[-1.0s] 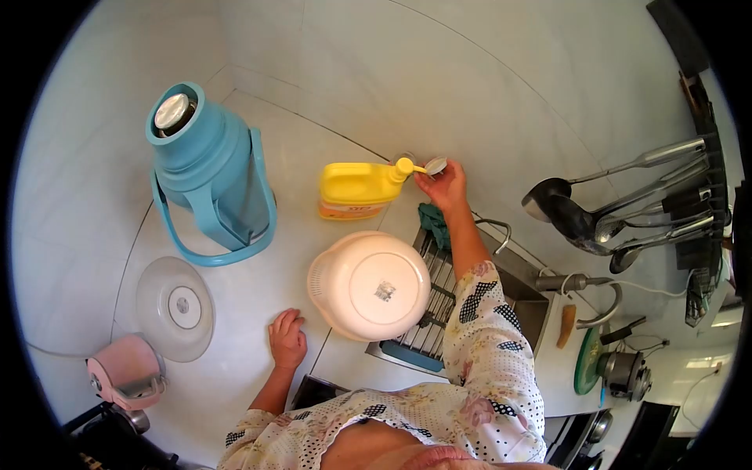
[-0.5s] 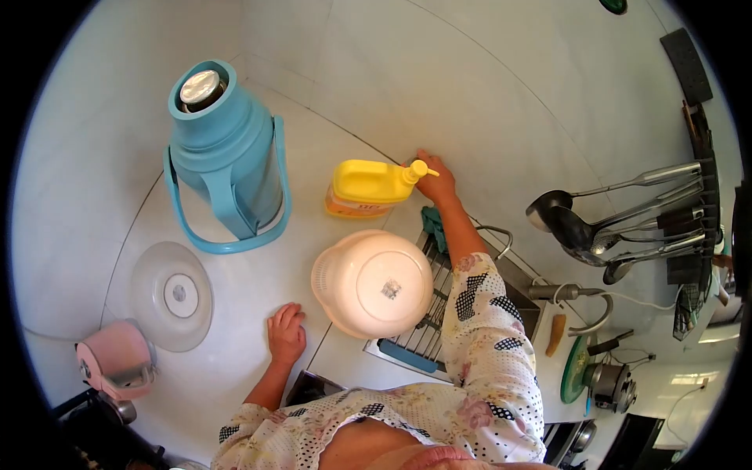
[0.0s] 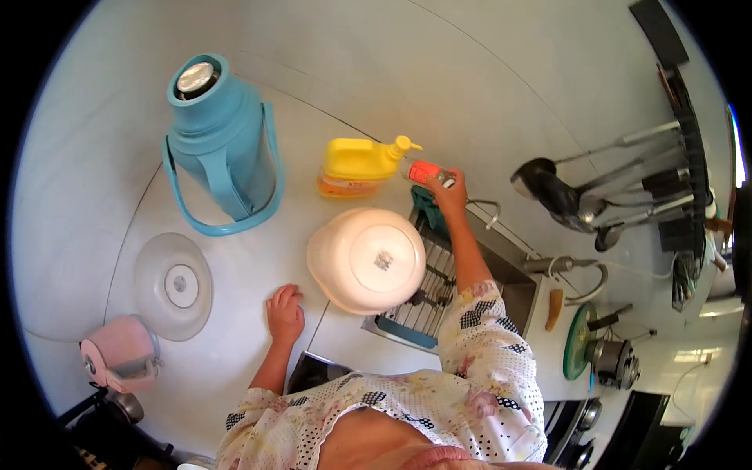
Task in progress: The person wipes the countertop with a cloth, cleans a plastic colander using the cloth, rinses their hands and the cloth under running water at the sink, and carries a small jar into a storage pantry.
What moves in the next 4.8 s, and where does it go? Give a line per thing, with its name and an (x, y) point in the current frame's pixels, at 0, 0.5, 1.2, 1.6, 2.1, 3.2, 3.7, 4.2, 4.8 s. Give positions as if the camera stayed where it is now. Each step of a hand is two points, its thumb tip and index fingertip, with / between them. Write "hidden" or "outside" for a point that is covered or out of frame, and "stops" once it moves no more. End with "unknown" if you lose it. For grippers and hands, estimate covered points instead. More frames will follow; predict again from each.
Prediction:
small glass jar with red label: (423, 173) (455, 334) outside outside outside outside outside hidden hidden
white jar lid: (447, 180) (459, 356) (447, 434) outside outside hidden outside hidden hidden
left hand: (294, 307)/(299, 297) (387, 377)/(383, 355) outside/(395, 469) outside outside outside outside unknown
right hand: (429, 176)/(443, 173) (474, 336)/(449, 327) (435, 447)/(436, 425) outside outside outside outside outside outside

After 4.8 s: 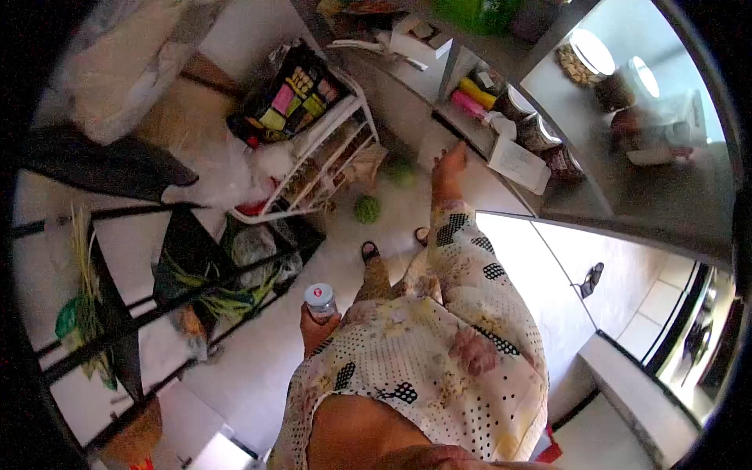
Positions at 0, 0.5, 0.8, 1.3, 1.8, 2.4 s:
small glass jar with red label: (321, 305) (325, 249) (330, 257) (293, 279) (285, 254) (297, 261)
white jar lid: (318, 294) (328, 239) (333, 248) (294, 270) (283, 244) (298, 252)
light grey cabinet door: (470, 174) (458, 169) (445, 165) (406, 179) stops
left hand: (336, 315)/(315, 297) (331, 265)/(325, 246) (338, 271)/(332, 251) (304, 292)/(294, 273) (297, 265)/(290, 251) (303, 270)/(301, 256)
right hand: (461, 143)/(461, 148) (470, 146)/(476, 158) (470, 143)/(477, 159) (473, 140)/(481, 153) (476, 145)/(478, 153) (420, 174)/(443, 160)

